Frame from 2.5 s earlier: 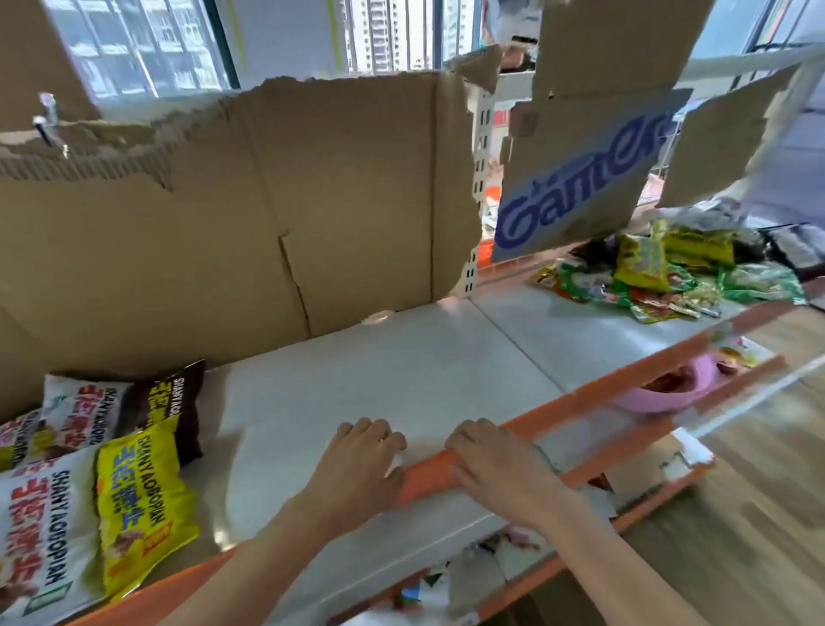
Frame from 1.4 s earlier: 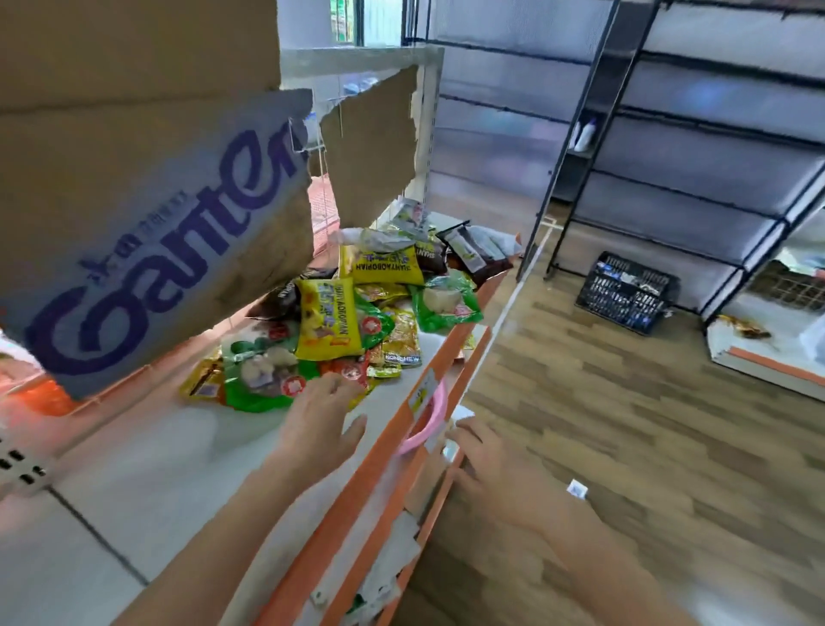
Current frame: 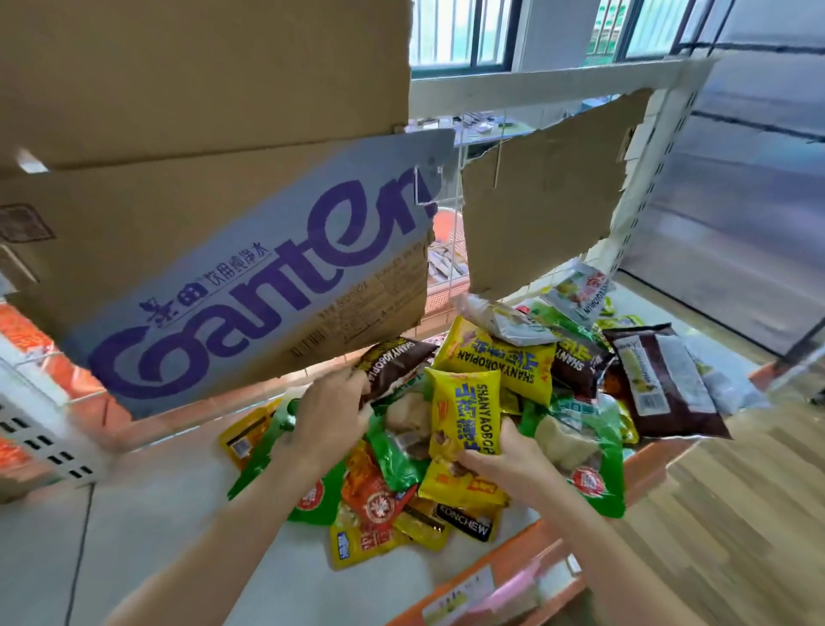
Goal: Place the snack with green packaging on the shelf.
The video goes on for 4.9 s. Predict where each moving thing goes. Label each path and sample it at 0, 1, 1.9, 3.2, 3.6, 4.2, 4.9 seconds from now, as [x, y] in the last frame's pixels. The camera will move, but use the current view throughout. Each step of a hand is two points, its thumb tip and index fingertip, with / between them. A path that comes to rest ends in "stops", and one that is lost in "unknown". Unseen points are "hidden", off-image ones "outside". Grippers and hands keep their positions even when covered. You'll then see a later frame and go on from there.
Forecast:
brown yam chip bag: [391, 365] [408, 448] outside hidden hidden outside outside
yellow yam chip bag: [464, 435] [470, 441] outside hidden outside outside outside
left hand: [368, 401]/[365, 392] [439, 489]/[393, 445] outside unknown
right hand: [455, 449]/[478, 433] [456, 466]/[479, 432] outside unknown

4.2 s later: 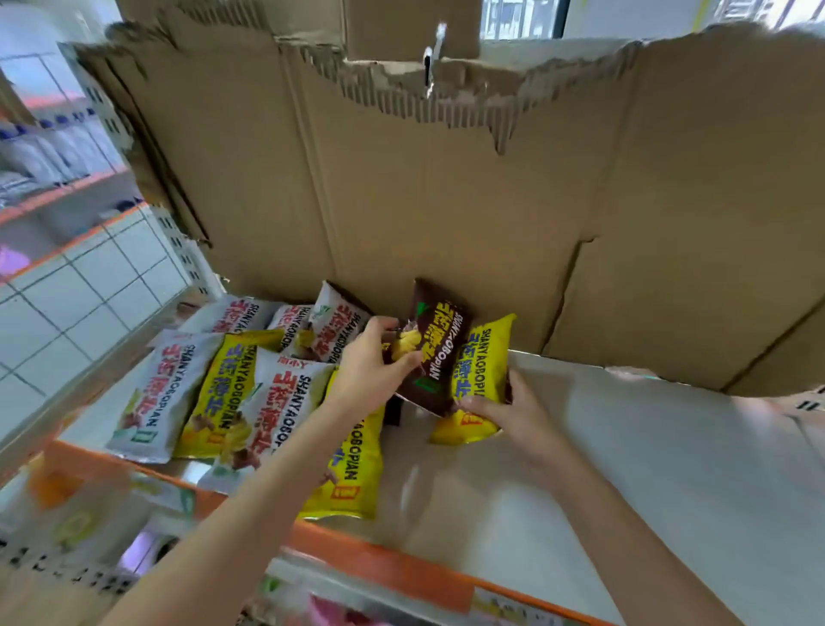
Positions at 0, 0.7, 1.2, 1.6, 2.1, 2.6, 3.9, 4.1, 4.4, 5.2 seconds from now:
left hand: [420, 352]/[396, 321] [451, 441]/[451, 426] [669, 621]/[642, 575] outside outside outside outside outside outside outside
right hand: [458, 404]/[475, 376] [490, 449]/[503, 415] outside/[687, 577] outside outside outside outside outside outside outside

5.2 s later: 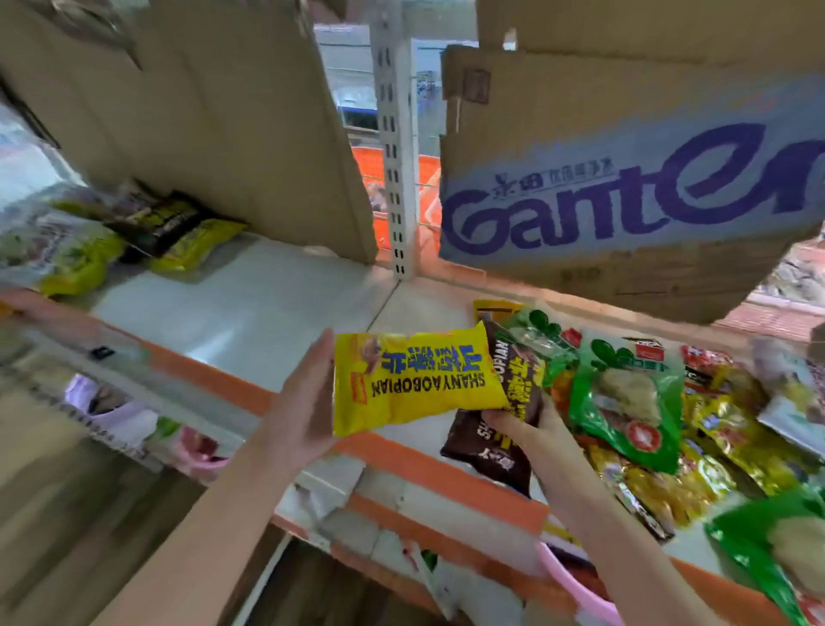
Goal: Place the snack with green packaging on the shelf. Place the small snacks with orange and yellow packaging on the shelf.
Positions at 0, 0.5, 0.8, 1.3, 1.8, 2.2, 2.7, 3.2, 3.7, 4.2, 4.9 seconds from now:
yellow yam chip bag: [415, 379] [109, 393] outside [6, 310] [144, 280] [103, 244] [113, 238] [113, 264] stops
brown yam chip bag: [500, 407] [235, 426] [63, 469] [65, 280] [213, 281] [164, 279] [153, 285] [146, 288] stops
left hand: [365, 333]/[393, 353] [104, 399]/[120, 381] outside/[14, 384] outside/[42, 321] [141, 304]/[130, 296] [101, 266]/[81, 253] [102, 265]/[108, 253] [101, 282]/[108, 267] [166, 342]/[184, 336] [378, 473]/[393, 461] [808, 588]/outside
right hand: [473, 415]/[495, 386] [195, 461]/[245, 413] [57, 484]/[70, 442] [58, 297]/[90, 277] [194, 285]/[207, 271] [149, 281]/[175, 271] [142, 280]/[178, 276] [140, 296]/[178, 305] [211, 374]/[229, 384] [430, 580]/[449, 525] outside

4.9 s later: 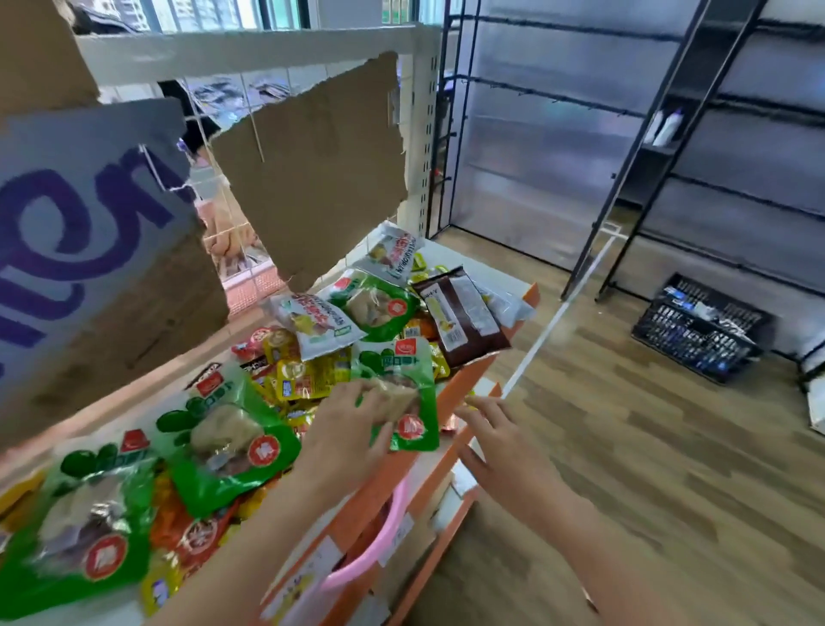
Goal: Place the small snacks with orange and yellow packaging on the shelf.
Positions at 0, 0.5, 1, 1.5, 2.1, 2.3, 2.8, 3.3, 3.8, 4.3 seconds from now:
brown yam chip bag: [460, 315] [460, 315] [462, 311] [420, 329] outside outside hidden hidden hidden hidden
white yam chip bag: [507, 305] [507, 305] [485, 292] [457, 304] [331, 520] outside outside hidden hidden hidden
left hand: [393, 422]/[386, 394] [394, 379]/[389, 365] [481, 312]/[445, 290] [468, 300]/[405, 303] [296, 580]/[231, 611] outside unknown
right hand: [454, 448]/[456, 429] [472, 302]/[471, 288] [469, 314]/[493, 278] [460, 327]/[443, 305] [346, 535]/[268, 500] outside unknown

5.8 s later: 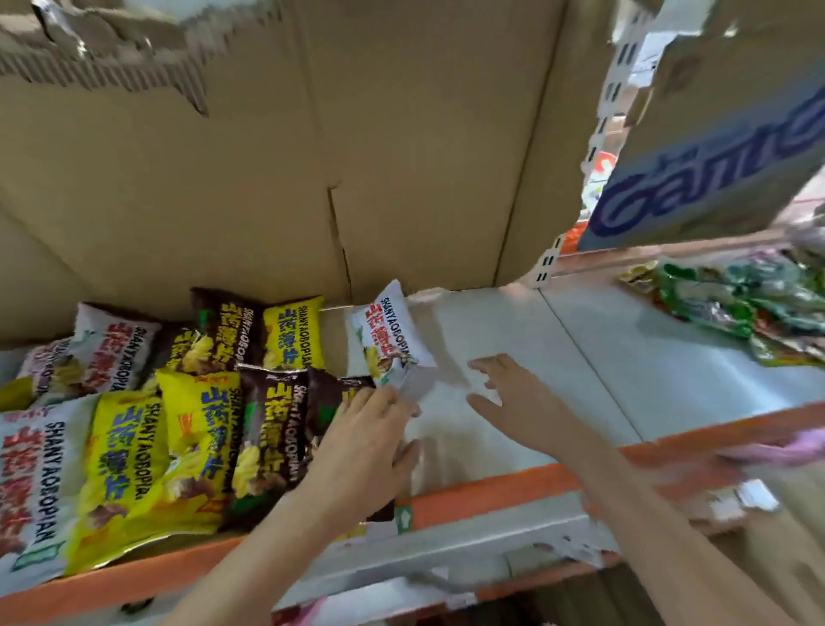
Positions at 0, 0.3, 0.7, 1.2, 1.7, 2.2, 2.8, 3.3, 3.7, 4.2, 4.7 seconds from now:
white yam chip bag: outside outside outside outside outside outside outside outside outside outside [810, 449]
left hand: [416, 443]/[411, 423] [515, 458]/[502, 439] [641, 440]/[631, 404] outside/[806, 416] outside outside outside/[816, 230] outside outside outside outside/[784, 422]
right hand: [465, 388]/[465, 355] [552, 433]/[543, 395] [689, 466]/[673, 463] outside outside outside outside outside outside outside outside/[823, 360]

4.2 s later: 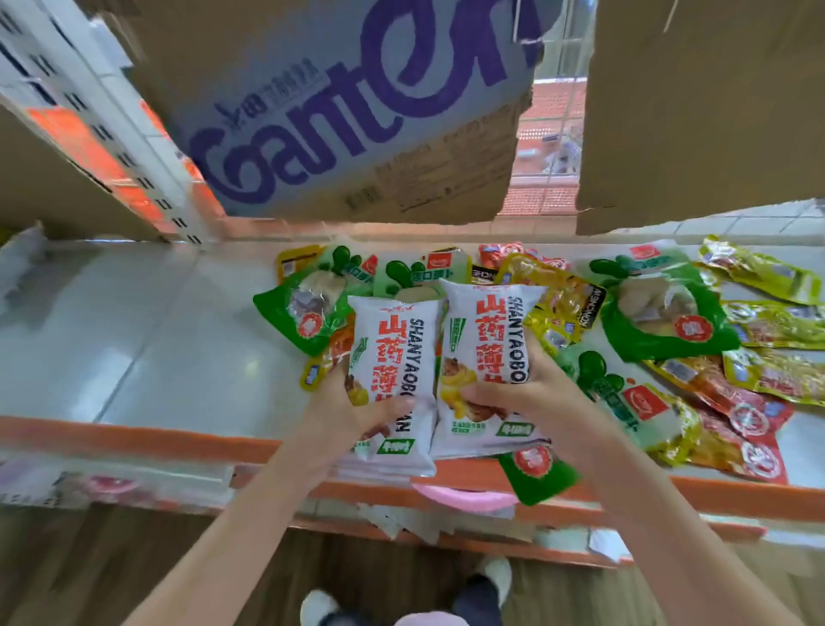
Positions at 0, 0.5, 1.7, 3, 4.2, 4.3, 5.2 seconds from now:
white yam chip bag: [391, 385] [104, 471] outside outside stops
white yam chip bag: [487, 369] [218, 439] [53, 276] [40, 262] stops
green snack pouch: [316, 297] [316, 297] [316, 297] [316, 297] [329, 301] [332, 301] [257, 299]
green snack pouch: [423, 275] [423, 275] [423, 275] [423, 275] [415, 311] [414, 308] [316, 310]
left hand: [414, 401]/[392, 365] [97, 488]/[105, 439] outside [59, 368]/[91, 346] [348, 297]/[313, 260] [338, 293]/[304, 253] [252, 300]/[255, 270]
right hand: [460, 396]/[473, 334] [173, 455]/[213, 389] [34, 293]/[67, 258] [110, 399]/[155, 394] [409, 306]/[467, 295] [410, 306]/[462, 293] [307, 303]/[332, 287]

